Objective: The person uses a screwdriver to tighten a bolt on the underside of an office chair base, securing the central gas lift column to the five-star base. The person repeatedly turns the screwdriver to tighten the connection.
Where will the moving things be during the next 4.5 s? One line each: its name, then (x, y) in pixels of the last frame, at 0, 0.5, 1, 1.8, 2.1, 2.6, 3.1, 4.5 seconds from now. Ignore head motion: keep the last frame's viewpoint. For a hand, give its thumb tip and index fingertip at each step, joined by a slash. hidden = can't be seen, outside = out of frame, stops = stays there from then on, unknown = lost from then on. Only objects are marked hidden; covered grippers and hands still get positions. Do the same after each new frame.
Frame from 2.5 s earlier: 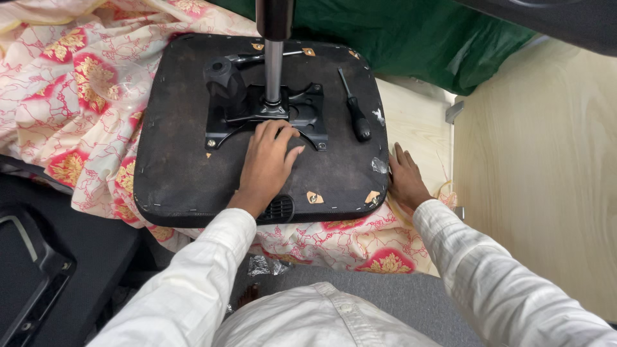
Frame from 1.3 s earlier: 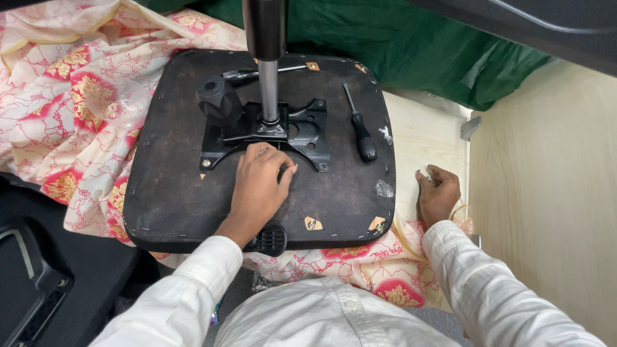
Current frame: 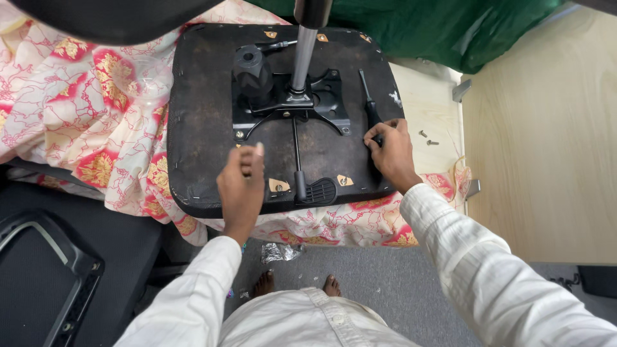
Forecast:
large black-handled screwdriver: (372, 116) (359, 125) (337, 111) (281, 77) (279, 76) (270, 48) (271, 59) (274, 52)
five-star chair base with casters: (116, 17) (198, 19) outside outside stops
left hand: (261, 148)/(260, 154) (264, 4)/outside (377, 56)/outside (213, 118)/(215, 112) (226, 153)/(206, 106) (241, 159)/(229, 114) (246, 161)/(236, 115) (246, 162)/(237, 116)
right hand: (368, 141)/(369, 137) (363, 155)/(363, 143) (336, 164)/(343, 151) (292, 75)/(309, 54) (287, 81)/(303, 59) (267, 57)/(291, 32) (263, 63)/(299, 50) (274, 58)/(302, 32)

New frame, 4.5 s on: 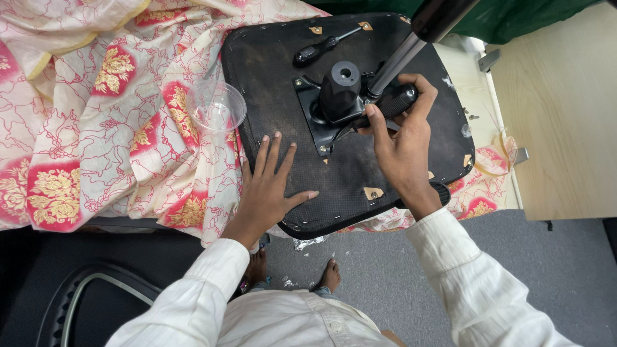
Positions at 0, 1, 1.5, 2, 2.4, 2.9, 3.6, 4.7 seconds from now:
large black-handled screwdriver: (384, 107) (371, 105) (372, 103) (382, 104) (365, 105) (372, 102) (380, 93) (351, 104)
left hand: (317, 196)/(295, 147) (316, 195)/(294, 146) (317, 195)/(294, 144) (319, 199)/(297, 146) (315, 198)/(292, 145) (317, 193)/(289, 141) (317, 192)/(288, 141) (324, 164)/(313, 154)
right hand: (372, 106)/(404, 79) (350, 107)/(382, 77) (352, 104)/(383, 79) (362, 103)/(389, 83) (341, 109)/(370, 87) (348, 107)/(371, 87) (359, 95)/(376, 61) (332, 103)/(366, 79)

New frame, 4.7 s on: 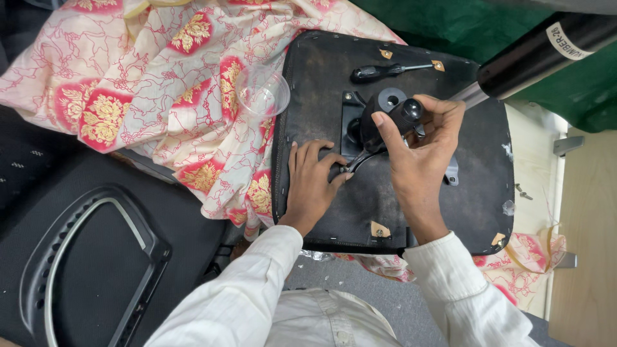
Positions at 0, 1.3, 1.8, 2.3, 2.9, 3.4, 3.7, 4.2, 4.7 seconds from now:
large black-handled screwdriver: (395, 123) (403, 127) (385, 128) (404, 116) (399, 124) (401, 121) (399, 123) (402, 114) (410, 121)
left hand: (349, 178)/(342, 164) (339, 181)/(331, 163) (339, 182)/(330, 163) (347, 175)/(340, 159) (354, 164)/(352, 163) (354, 164)/(351, 163) (353, 171)/(350, 150) (332, 169)/(332, 148) (333, 171)/(331, 148)
right hand: (377, 116)/(419, 105) (383, 123)/(423, 112) (371, 140)/(389, 106) (406, 113)/(430, 88) (383, 122)/(408, 103) (382, 121)/(408, 103) (383, 117)/(405, 97) (402, 112)/(411, 85) (411, 117)/(424, 94)

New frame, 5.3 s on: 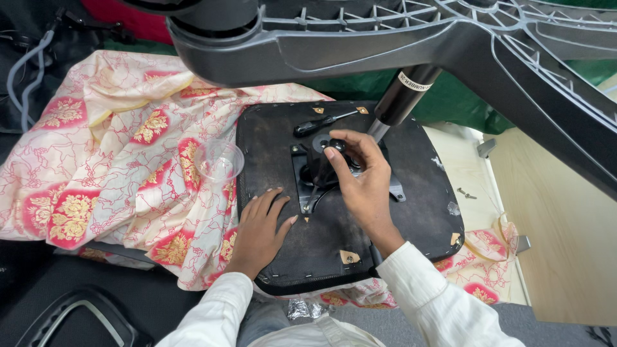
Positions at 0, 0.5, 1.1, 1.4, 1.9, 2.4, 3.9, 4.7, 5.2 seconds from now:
left hand: (293, 219)/(285, 197) (293, 219)/(286, 198) (294, 220)/(284, 199) (291, 219)/(284, 198) (289, 220)/(284, 200) (307, 216)/(304, 212) (305, 222)/(289, 200) stops
right hand: (327, 151)/(332, 134) (335, 152)/(340, 139) (329, 160)/(340, 145) (330, 164)/(346, 143) (332, 159)/(333, 143) (327, 165)/(334, 141) (327, 159)/(331, 138) (330, 151)/(336, 135) (332, 154)/(330, 136)

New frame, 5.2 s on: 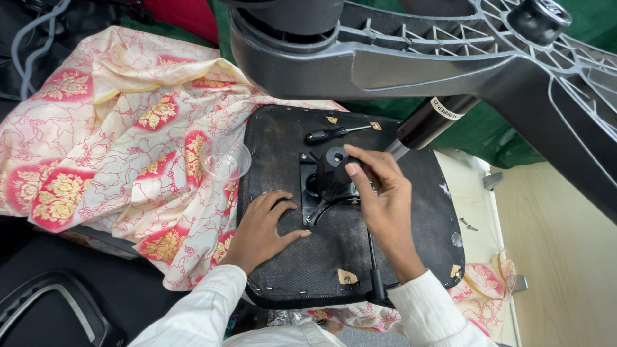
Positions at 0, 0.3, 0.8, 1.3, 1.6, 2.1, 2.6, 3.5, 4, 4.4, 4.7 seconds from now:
large black-handled screwdriver: (349, 173) (346, 179) (287, 234) (284, 211) (332, 210) (373, 192) (382, 186) (349, 206) (351, 209) (349, 206) (348, 194)
left hand: (306, 235)/(292, 207) (306, 235)/(292, 208) (316, 231)/(284, 177) (308, 224)/(308, 205) (315, 230)/(310, 206) (302, 242)/(305, 218) (301, 262)/(301, 230) (300, 260)/(298, 229) (297, 231)/(296, 208) stops
right hand: (349, 170)/(348, 150) (340, 173)/(349, 154) (340, 188)/(334, 170) (280, 253)/(293, 202) (317, 219)/(331, 197) (370, 191)/(393, 179) (379, 186)/(407, 167) (342, 213)/(365, 177) (344, 217)/(367, 182) (345, 213)/(368, 179) (343, 200)/(367, 168)

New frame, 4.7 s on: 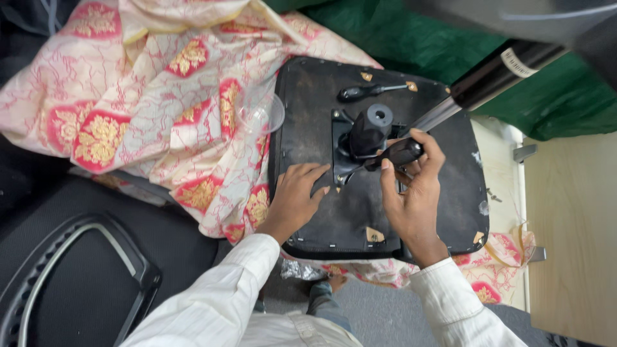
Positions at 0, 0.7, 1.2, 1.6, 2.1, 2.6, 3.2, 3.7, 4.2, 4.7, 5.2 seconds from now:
large black-handled screwdriver: (393, 156) (386, 147) (383, 145) (391, 142) (398, 143) (397, 141) (413, 157) (414, 154) (392, 149) (395, 148) (398, 148)
left hand: (326, 191)/(327, 167) (347, 183)/(345, 175) (346, 187)/(341, 179) (346, 188)/(342, 178) (345, 186)/(339, 180) (345, 187)/(339, 181) (347, 182)/(345, 177) stops
right hand: (386, 162)/(419, 129) (385, 147)/(408, 123) (383, 138)/(396, 132) (399, 133)/(403, 122) (406, 135)/(407, 118) (411, 138)/(414, 114) (410, 150)/(437, 143) (405, 149)/(435, 138) (388, 157)/(403, 127) (390, 142)/(403, 125) (394, 147)/(407, 128)

